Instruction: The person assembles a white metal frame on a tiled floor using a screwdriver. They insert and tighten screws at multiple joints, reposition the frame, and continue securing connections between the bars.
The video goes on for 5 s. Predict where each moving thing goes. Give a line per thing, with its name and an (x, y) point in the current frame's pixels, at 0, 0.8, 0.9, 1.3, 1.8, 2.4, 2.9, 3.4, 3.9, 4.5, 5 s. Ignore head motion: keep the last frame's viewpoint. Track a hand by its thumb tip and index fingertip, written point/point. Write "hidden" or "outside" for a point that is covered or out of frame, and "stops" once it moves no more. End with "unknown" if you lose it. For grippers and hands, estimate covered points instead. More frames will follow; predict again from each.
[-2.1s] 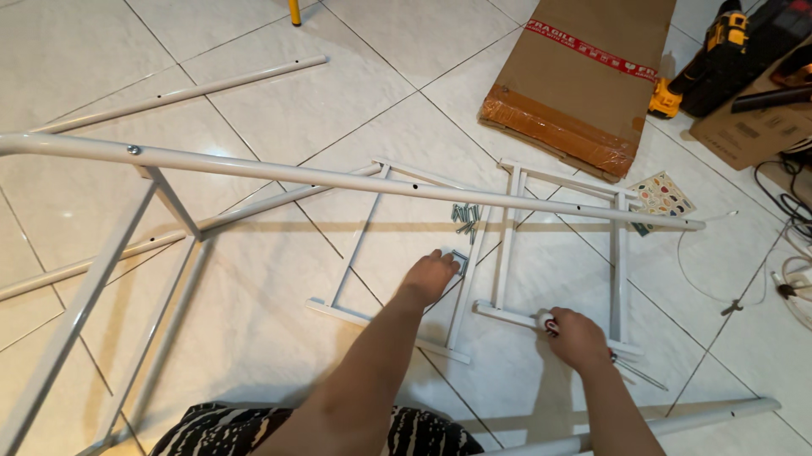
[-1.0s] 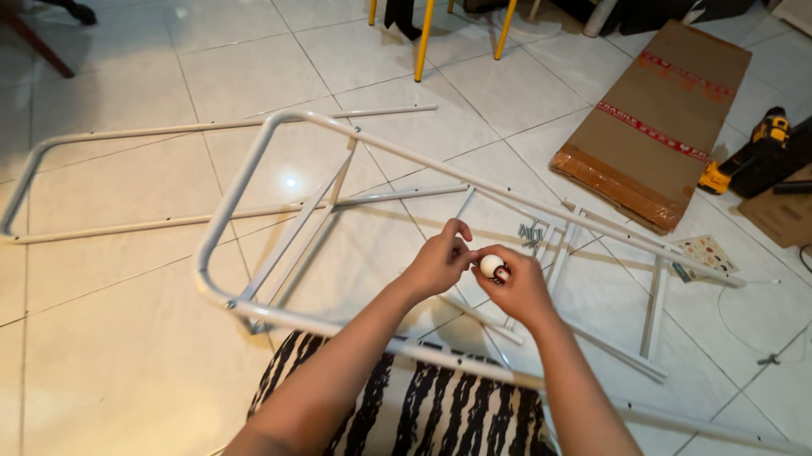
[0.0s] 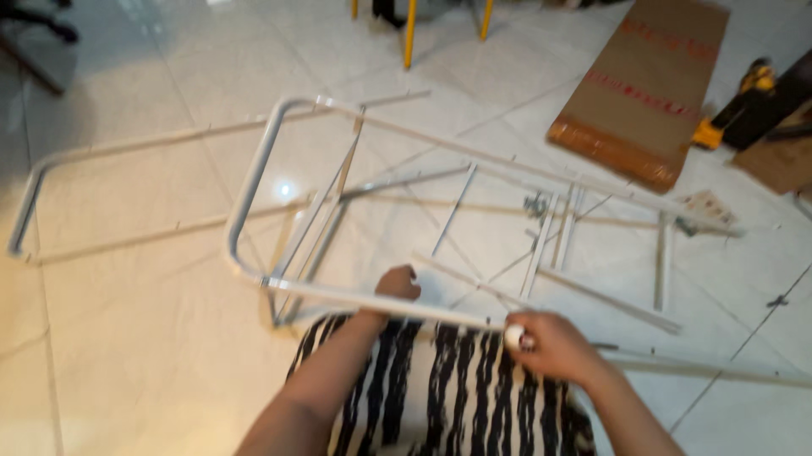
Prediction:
screwdriver with red and white handle: (519, 338) (522, 322) (522, 318) (522, 315) (521, 275) (537, 258) (527, 228) (524, 268) (549, 308) (576, 342) (579, 340)
large white U-shaped tube frame with attached brace: (467, 147) (464, 139) (465, 138) (464, 140) (472, 142) (462, 159) (440, 168) (443, 185) (453, 172) (468, 164) (474, 154)
small white rectangular metal brace: (488, 234) (488, 229) (487, 226) (494, 215) (468, 236) (461, 252) (450, 262) (448, 265) (440, 271) (434, 261) (429, 247)
small silver screw: hidden hidden hidden (502, 308) (499, 271) (516, 256) (516, 267) (517, 280) (518, 292) hidden hidden
left hand: (416, 287)/(412, 280) (434, 245)/(420, 246) (436, 238)/(426, 235) (454, 229)/(446, 221) (451, 258)/(439, 242) (450, 257)/(434, 239) (435, 244)/(423, 232) (424, 221)/(435, 226) (436, 240)/(432, 242) (422, 259)/(420, 258) (441, 252)/(435, 256)
right hand: (511, 351)/(510, 342) (512, 325)/(513, 309) (513, 321)/(514, 307) (512, 319)/(509, 301) (507, 284)/(510, 272) (524, 270)/(528, 254) (520, 238)/(526, 219) (516, 266)/(525, 253) (516, 304)/(525, 294) (546, 363)/(552, 347) (549, 351)/(567, 345)

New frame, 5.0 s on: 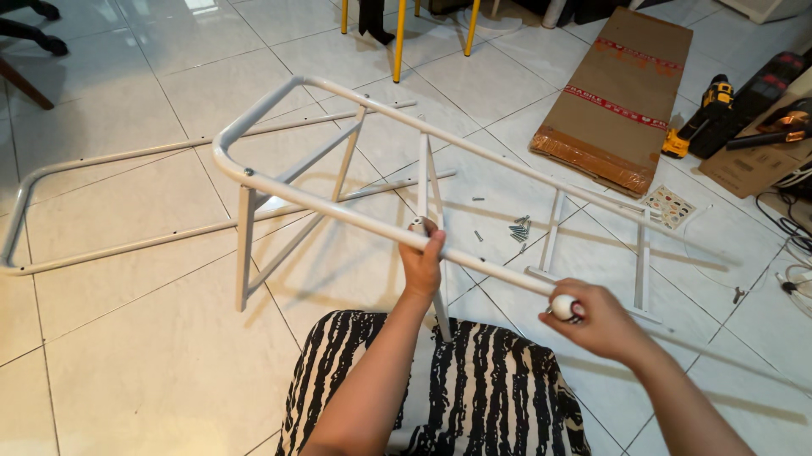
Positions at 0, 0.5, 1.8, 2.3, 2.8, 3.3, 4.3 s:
screwdriver with red and white handle: (567, 309) (591, 294) (555, 328) (524, 216) (507, 188) (487, 148) (544, 244)
large white U-shaped tube frame with attached brace: (467, 146) (487, 141) (455, 145) (449, 150) (450, 152) (432, 134) (443, 128)
small white rectangular metal brace: (431, 228) (450, 226) (439, 234) (430, 239) (428, 238) (450, 238) (449, 225)
small silver screw: hidden hidden (531, 328) hidden hidden hidden (521, 251)
left hand: (440, 234)/(435, 238) (489, 265)/(478, 273) (467, 299)/(455, 312) (446, 301)/(436, 319) (440, 309)/(427, 325) (462, 320)/(457, 320) (444, 303)/(438, 321)
right hand: (541, 320)/(557, 315) (557, 300)/(576, 290) (524, 331)/(538, 320) (508, 230)/(514, 208) (490, 198)/(499, 193) (476, 161)/(483, 148) (522, 260)/(533, 251)

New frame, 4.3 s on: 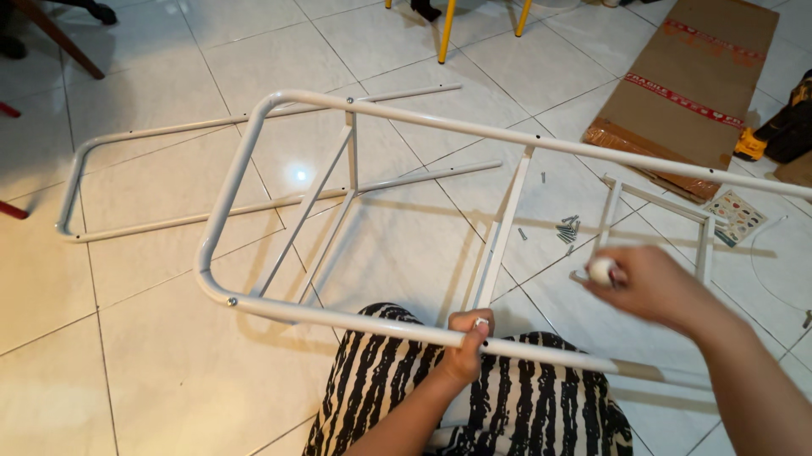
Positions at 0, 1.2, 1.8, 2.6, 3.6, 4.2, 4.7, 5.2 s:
screwdriver with red and white handle: (605, 272) (602, 383) (609, 384) (638, 343) (568, 151) (584, 159) (599, 391) (608, 379)
large white U-shaped tube frame with attached brace: (501, 133) (519, 157) (514, 164) (501, 150) (494, 133) (508, 137) (521, 141) (525, 149)
small silver screw: (577, 276) (573, 366) (582, 365) hidden hidden hidden hidden (579, 368)
left hand: (487, 327)/(477, 342) (518, 337)/(492, 334) (496, 337)/(495, 322) (495, 335)/(495, 325) (486, 342)/(490, 341) (492, 346)/(491, 335) (495, 336)/(496, 324) (480, 330)/(500, 320)
right hand: (578, 288)/(590, 278) (561, 365)/(580, 368) (567, 363)/(587, 365) (592, 351)/(595, 336) (547, 167)/(561, 156) (553, 167)/(571, 157) (566, 395)/(588, 387) (564, 374)/(586, 365)

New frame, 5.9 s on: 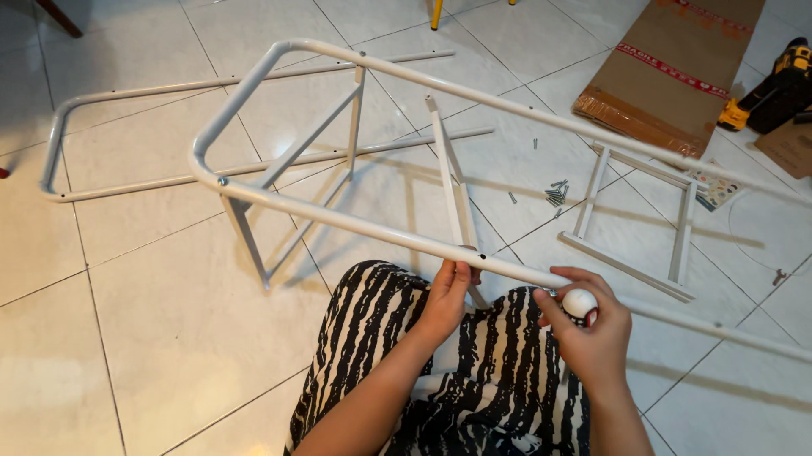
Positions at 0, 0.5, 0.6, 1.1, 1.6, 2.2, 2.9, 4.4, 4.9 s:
screwdriver with red and white handle: (581, 307) (568, 287) (574, 269) (521, 242) (522, 255) (521, 271) (518, 283) (524, 246) (529, 277)
large white U-shaped tube frame with attached brace: (497, 103) (484, 123) (486, 124) (487, 121) (488, 122) (489, 122) (490, 118) stops
small white rectangular metal brace: (454, 196) (448, 190) (450, 191) (454, 191) (455, 191) (457, 193) (458, 189) (457, 180) (458, 179)
small silver screw: (553, 294) (523, 278) (517, 275) (489, 260) hidden hidden (495, 257) (496, 242) (501, 240)
left hand: (464, 263)/(480, 257) (462, 262)/(481, 263) (464, 266)/(484, 263) (482, 275)/(484, 256) (484, 275)/(486, 258) (488, 279)/(493, 258) (487, 274)/(491, 253) (482, 254)/(486, 255) (483, 250)/(483, 251)
right hand: (541, 294)/(550, 298) (528, 291)/(538, 286) (529, 274)/(537, 268) (486, 249)/(498, 242) (487, 252)/(503, 250) (493, 265)/(500, 260) (508, 283)/(498, 249) (497, 251)/(499, 238) (506, 271)/(493, 235)

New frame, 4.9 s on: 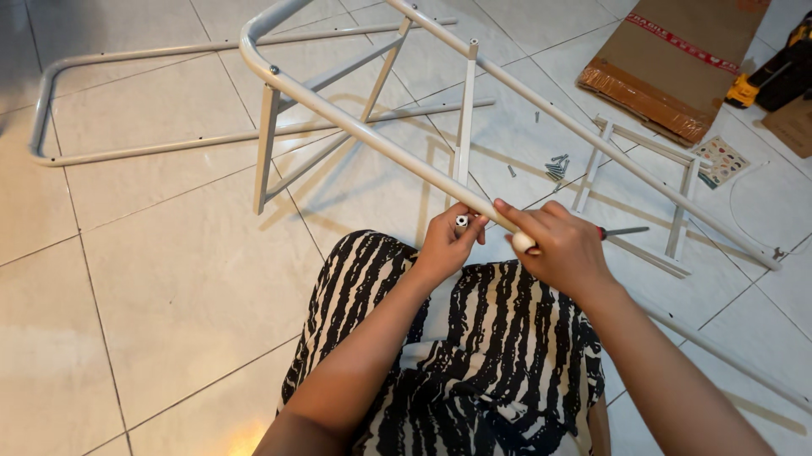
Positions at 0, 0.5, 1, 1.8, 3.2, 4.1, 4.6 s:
screwdriver with red and white handle: (530, 243) (560, 219) (601, 176) (606, 133) (535, 203) (489, 222) (545, 219)
large white U-shaped tube frame with attached brace: (501, 77) (515, 84) (497, 82) (510, 73) (499, 75) (493, 66) (539, 63)
small white rectangular metal brace: (462, 146) (481, 165) (486, 171) (427, 149) (406, 172) (401, 158) (447, 150)
small silver screw: (504, 207) (509, 203) (543, 162) (548, 124) (483, 186) (458, 188) (511, 189)
left hand: (485, 219)/(484, 221) (499, 238)/(499, 226) (494, 216)/(494, 220) (465, 80)/(466, 96) (479, 195)/(474, 184) (455, 174)/(444, 207) (506, 185)/(497, 205)
right hand: (508, 238)/(496, 200) (537, 218)/(532, 196) (572, 181)/(568, 146) (575, 145)/(577, 105) (502, 197)/(504, 167) (463, 213)/(465, 190) (513, 219)/(520, 189)

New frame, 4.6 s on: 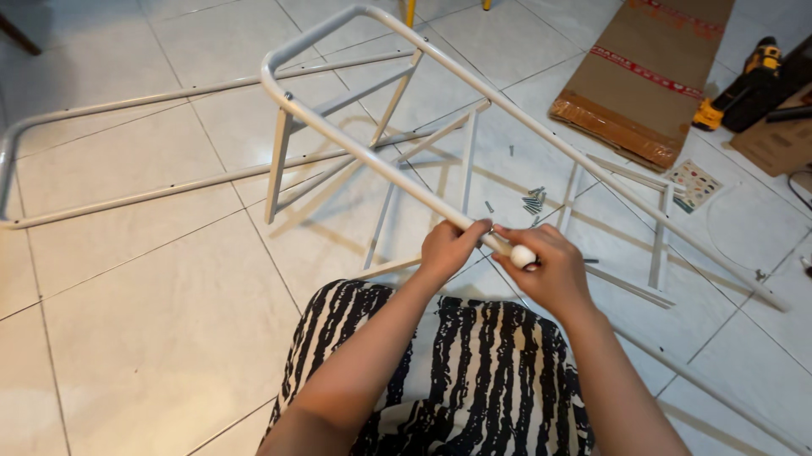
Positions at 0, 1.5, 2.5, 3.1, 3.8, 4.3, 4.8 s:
screwdriver with red and white handle: (525, 258) (498, 285) (607, 327) (599, 319) (577, 221) (562, 238) (583, 249)
large white U-shaped tube frame with attached brace: (507, 105) (513, 128) (510, 120) (503, 121) (486, 127) stops
small white rectangular metal brace: (426, 190) (428, 209) (418, 190) (429, 193) (425, 188) (416, 172) (405, 213)
small silver screw: (490, 229) (474, 276) hidden hidden hidden hidden hidden
left hand: (486, 223)/(480, 241) (461, 262)/(460, 277) (466, 194)/(445, 199) (438, 211)/(425, 209) (399, 237)/(390, 230) (378, 221)/(363, 187) (333, 255)/(319, 213)
right hand: (494, 259)/(499, 230) (471, 280)/(475, 270) (572, 315)/(589, 311) (559, 320)/(568, 323) (549, 203)/(566, 168) (536, 211)/(542, 203) (554, 215)/(566, 197)

